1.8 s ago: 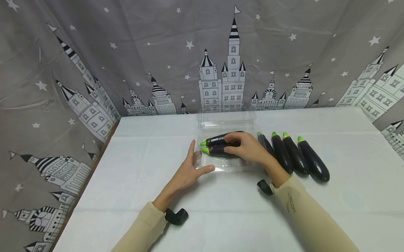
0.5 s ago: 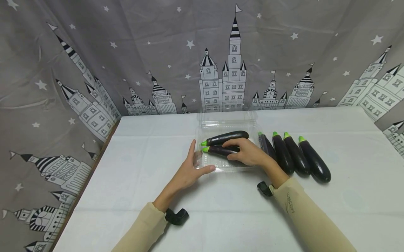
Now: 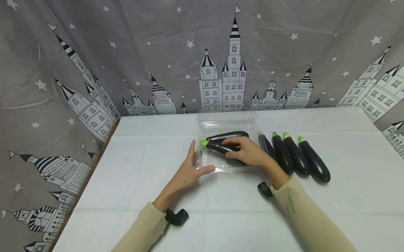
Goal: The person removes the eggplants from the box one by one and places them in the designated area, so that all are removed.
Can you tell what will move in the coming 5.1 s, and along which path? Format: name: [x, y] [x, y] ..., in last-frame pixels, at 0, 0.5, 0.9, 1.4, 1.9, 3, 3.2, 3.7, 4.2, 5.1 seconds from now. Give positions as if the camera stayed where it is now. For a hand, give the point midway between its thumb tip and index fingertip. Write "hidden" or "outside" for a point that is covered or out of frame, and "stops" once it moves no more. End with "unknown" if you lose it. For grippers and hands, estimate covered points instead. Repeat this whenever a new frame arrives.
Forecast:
dark purple eggplant with green stem: [225, 150] [228, 144] [230, 139] [234, 135] [242, 132] [304, 145] [319, 148] [337, 157] [332, 159] [329, 163]
right hand: [216, 149] [218, 140] [220, 135] [225, 130] [234, 127] [293, 136] [308, 139] [324, 147] [321, 150] [317, 154]

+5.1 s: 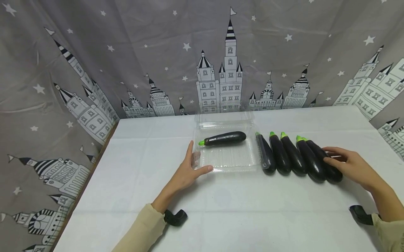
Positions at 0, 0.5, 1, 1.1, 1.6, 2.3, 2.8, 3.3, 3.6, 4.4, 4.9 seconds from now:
right hand: [314, 153] [314, 154] [315, 154] [315, 153] [316, 152] [305, 141] [271, 146] [246, 146] [230, 147] [213, 137] [211, 136]

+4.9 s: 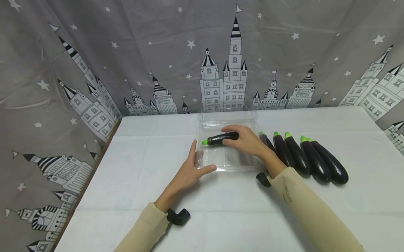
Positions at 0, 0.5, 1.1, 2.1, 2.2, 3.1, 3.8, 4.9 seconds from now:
dark purple eggplant with green stem: [227, 138] [228, 138] [227, 143] [227, 145] [227, 145] [230, 139] [234, 137] [295, 137]
right hand: [214, 135] [215, 137] [217, 143] [218, 146] [218, 145] [217, 138] [222, 135] [282, 131]

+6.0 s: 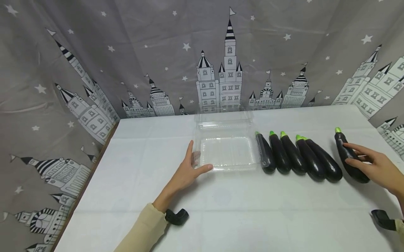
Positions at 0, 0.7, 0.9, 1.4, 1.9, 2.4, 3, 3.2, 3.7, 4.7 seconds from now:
dark purple eggplant with green stem: [350, 157] [342, 158] stops

